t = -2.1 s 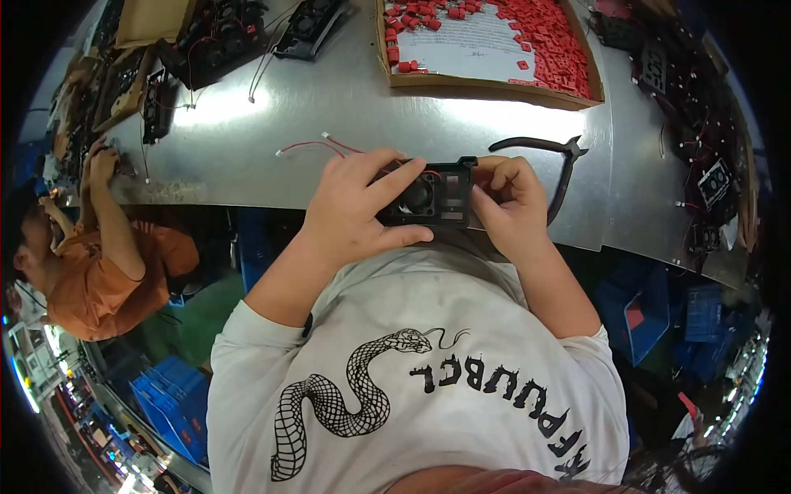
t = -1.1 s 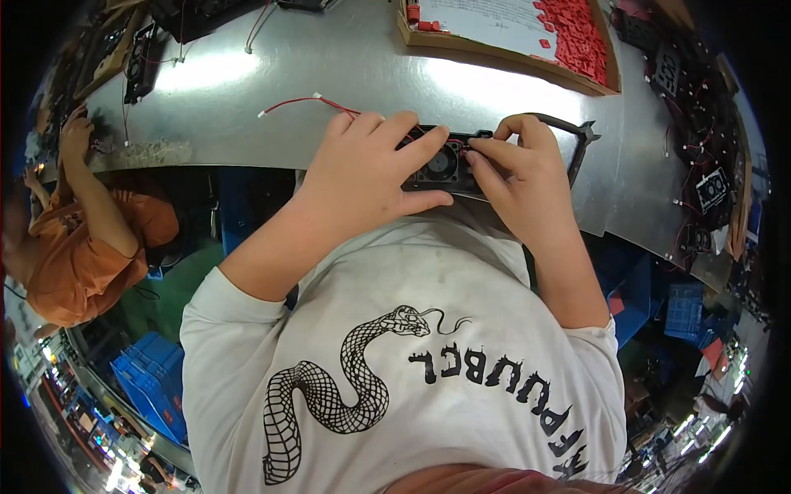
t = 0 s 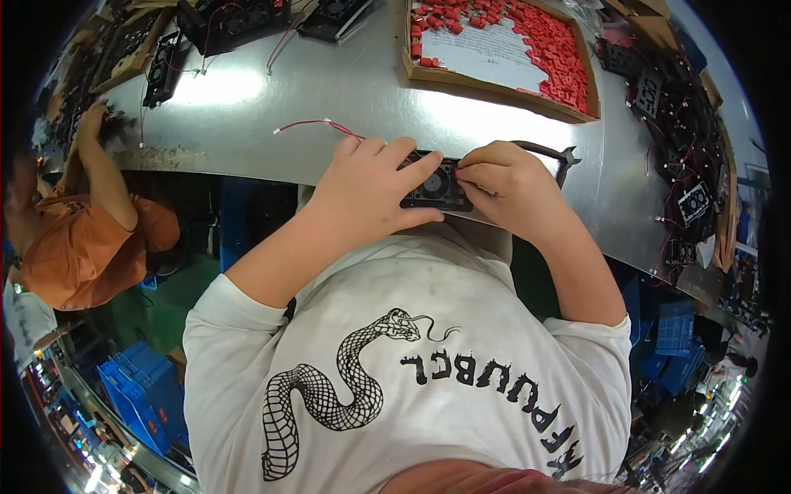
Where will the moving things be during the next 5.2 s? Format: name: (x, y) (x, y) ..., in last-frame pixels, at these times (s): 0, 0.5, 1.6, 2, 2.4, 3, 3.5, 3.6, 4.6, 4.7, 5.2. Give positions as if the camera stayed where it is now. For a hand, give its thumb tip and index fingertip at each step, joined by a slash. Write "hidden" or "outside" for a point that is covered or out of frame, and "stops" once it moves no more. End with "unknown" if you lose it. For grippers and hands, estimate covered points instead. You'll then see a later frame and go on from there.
black dual-fan bracket with wires: (408, 180) (407, 181) (432, 187) (430, 192) (438, 199) (444, 206) (447, 215) (448, 215) (432, 194) stops
dark-handled cutting pliers: (556, 161) (556, 161) (557, 169) (547, 170) (556, 200) (539, 215) (557, 225) (554, 224) (550, 195) (549, 195) (540, 218)
small red connector socket: hidden hidden (475, 181) (478, 185) (485, 192) (491, 201) (495, 209) (495, 210) (481, 191) stops
left hand: (426, 216)/(433, 161) (428, 216)/(420, 157) (445, 219)/(448, 164) (447, 224)/(454, 169) (452, 235)/(457, 178) (445, 244)/(471, 196) (452, 250)/(467, 191) (452, 250)/(467, 191) (443, 231)/(451, 174) stops
right hand: (472, 187)/(464, 176) (478, 194)/(470, 170) (624, 157)/(544, 156) (634, 188)/(537, 166) (664, 265)/(591, 168) (613, 235)/(501, 254) (644, 325)/(592, 191) (645, 323)/(592, 188) (641, 246)/(595, 146) (642, 238)/(591, 143) (607, 334)/(580, 205)

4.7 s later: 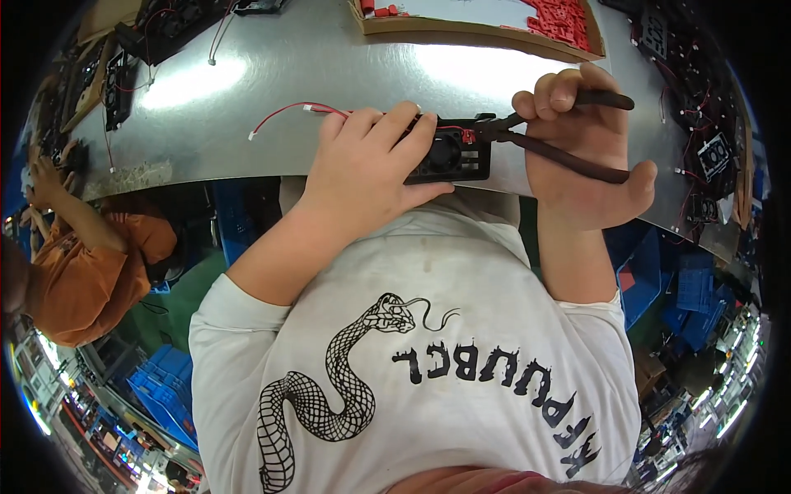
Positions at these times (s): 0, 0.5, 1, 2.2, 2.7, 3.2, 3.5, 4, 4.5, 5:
black dual-fan bracket with wires: (418, 148) (417, 144) (404, 143) (178, 58) stops
black dual-fan bracket with wires: (654, 33) (654, 33) (654, 33) (413, 143) (323, 146) (322, 127) (367, 151) (364, 159) (358, 141) (350, 124)
dark-handled cutting pliers: (546, 135) (536, 165) (537, 119) (532, 99) stops
small red connector socket: (468, 137) (466, 131) (457, 125) hidden hidden hidden hidden hidden hidden hidden
small red connector socket: hidden hidden hidden hidden hidden (474, 16) (481, 134) (450, 132) (435, 122) (420, 115)
left hand: (432, 188)/(429, 124) (434, 184)/(427, 119) (419, 178)/(415, 114) (474, 237)/(500, 253) (370, 170)/(350, 80) (381, 154)/(345, 80) (407, 183)/(380, 89) (413, 201)/(388, 100) (391, 188)/(376, 92) (394, 174)/(383, 91)
right hand: (664, 183)/(588, 68) (629, 303)/(586, 145) (673, 171)/(602, 70) (537, 147)/(466, 142) outside (469, 29)/(460, 7) (471, 133)/(487, 124) (452, 151)/(469, 133) (448, 132)/(464, 116) (499, 102)/(499, 65)

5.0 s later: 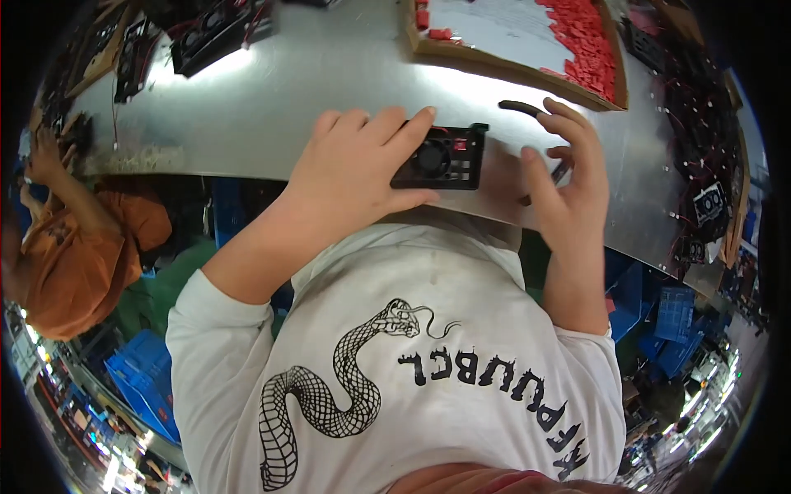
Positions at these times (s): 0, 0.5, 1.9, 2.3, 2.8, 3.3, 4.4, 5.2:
black dual-fan bracket with wires: (414, 154) (423, 160) (415, 166) (453, 179) (448, 177) (451, 178) (455, 186) (458, 191)
dark-handled cutting pliers: (559, 148) (559, 148) (557, 161) (583, 191) (565, 171) (611, 186) (565, 187) (560, 187)
small red connector socket: (460, 146) (465, 141) (464, 148) (492, 166) (490, 162) (493, 168) stops
left hand: (424, 198)/(428, 116) (436, 197)/(429, 113) (432, 197)/(432, 117) (452, 209)/(466, 136) (452, 211)/(466, 139) (450, 213)/(462, 139) (459, 216)/(465, 145) (458, 218)/(463, 145)
right hand: (533, 145)/(541, 111) (568, 65)/(568, 59) (500, 235)/(522, 138) (666, 230)/(607, 203) (657, 229)/(572, 188) (722, 262)/(652, 194) (666, 233)/(609, 155) (653, 253)/(598, 150)

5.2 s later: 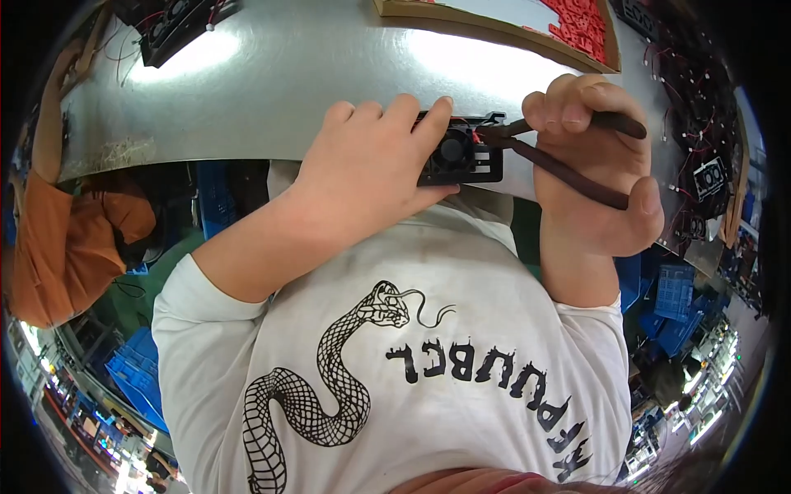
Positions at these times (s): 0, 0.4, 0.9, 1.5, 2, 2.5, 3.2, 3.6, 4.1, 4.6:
black dual-fan bracket with wires: (429, 149) (426, 148) (427, 149) (428, 151) (430, 139) (422, 141) (422, 139) (397, 133) (183, 15) (183, 15)
black dual-fan bracket with wires: (635, 15) (635, 15) (635, 15) (635, 15) (635, 15) (635, 15) (635, 15) (635, 15) (651, 21) (634, 13)
dark-handled cutting pliers: (550, 143) (543, 139) (551, 142) (549, 143) (575, 137) (554, 134) (554, 171) (571, 158) (545, 98) (545, 98)
small red connector socket: (478, 136) (475, 136) (479, 136) (480, 142) (484, 134) (474, 132) (475, 129) (453, 122) outside outside
left hand: (440, 186)/(441, 106) (438, 185)/(438, 106) (438, 185)/(439, 107) (437, 182)/(445, 106) (432, 178)/(455, 106) (428, 176)/(445, 100) (432, 176)/(445, 101) (411, 160)/(434, 84) (289, 59)/outside (307, 103)/(293, 37)
right hand: (664, 220)/(592, 94) (647, 216)/(563, 82) (664, 245)/(576, 78) (652, 214)/(559, 111) (695, 187)/(625, 66) (670, 198)/(615, 85) (641, 289)/(632, 170) (661, 244)/(654, 158) (609, 35)/(635, 20) (636, 21)/(639, 6)

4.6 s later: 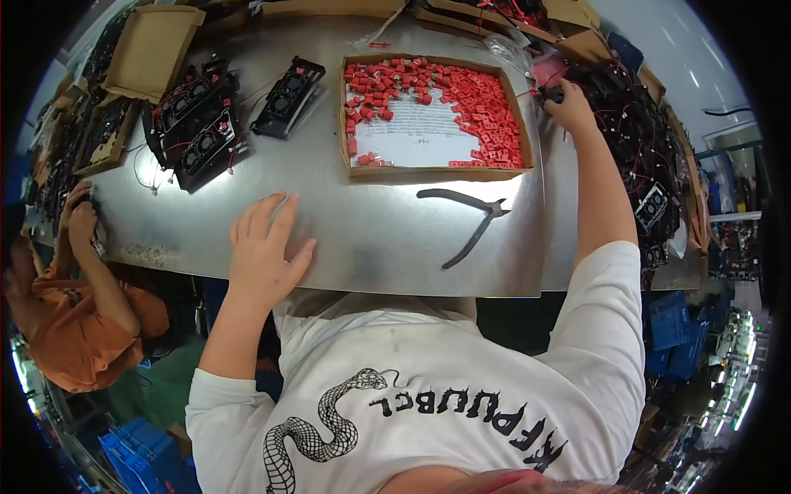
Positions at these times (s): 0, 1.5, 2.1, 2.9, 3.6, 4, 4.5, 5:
black dual-fan bracket with wires: (552, 93) (366, 307) (352, 298) (319, 256) (360, 268) (361, 268) (354, 268) (345, 259)
small red connector socket: hidden hidden hidden hidden (427, 255) (411, 245) (404, 241) (393, 234)
left hand: (306, 243)/(295, 196) (400, 316)/(394, 246) (372, 313)/(384, 254) (346, 269)/(337, 213) (393, 295)/(376, 220) (390, 299)/(379, 221) (388, 296)/(373, 219) (379, 290)/(362, 213)
right hand: (555, 100)/(556, 82) (409, 336)/(395, 263) (371, 158)/(369, 148) (405, 135)/(404, 116) (421, 257)/(416, 240) (421, 266)/(426, 255) (415, 264)/(411, 243) (398, 249)/(425, 233)

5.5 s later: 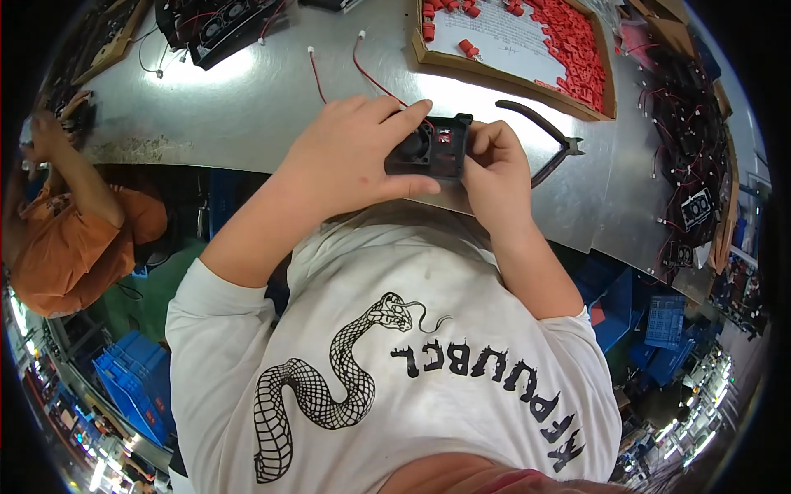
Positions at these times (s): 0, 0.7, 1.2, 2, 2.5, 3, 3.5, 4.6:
black dual-fan bracket with wires: (398, 144) (423, 166) (422, 164) (415, 163) (402, 150) (435, 164) (434, 163) (435, 174)
dark-handled cutting pliers: (552, 143) (552, 143) (552, 143) (552, 143) (539, 171) (567, 177) (562, 171) (552, 186)
small red connector socket: (444, 137) (468, 160) (466, 157) (455, 148) (447, 141) (485, 162) stops
left hand: (424, 191)/(423, 108) (446, 205)/(446, 135) (450, 201)/(446, 133) (445, 201)/(444, 133) (432, 185)/(428, 119) (461, 203)/(467, 143) (459, 207)/(464, 148) (460, 209)/(464, 145)
right hand: (453, 153)/(473, 148) (484, 163)/(486, 147) (557, 82)/(563, 78) (482, 176)/(476, 157) (511, 199)/(519, 144) (652, 203)/(553, 173) (649, 192)/(560, 171) (641, 216)/(572, 141)

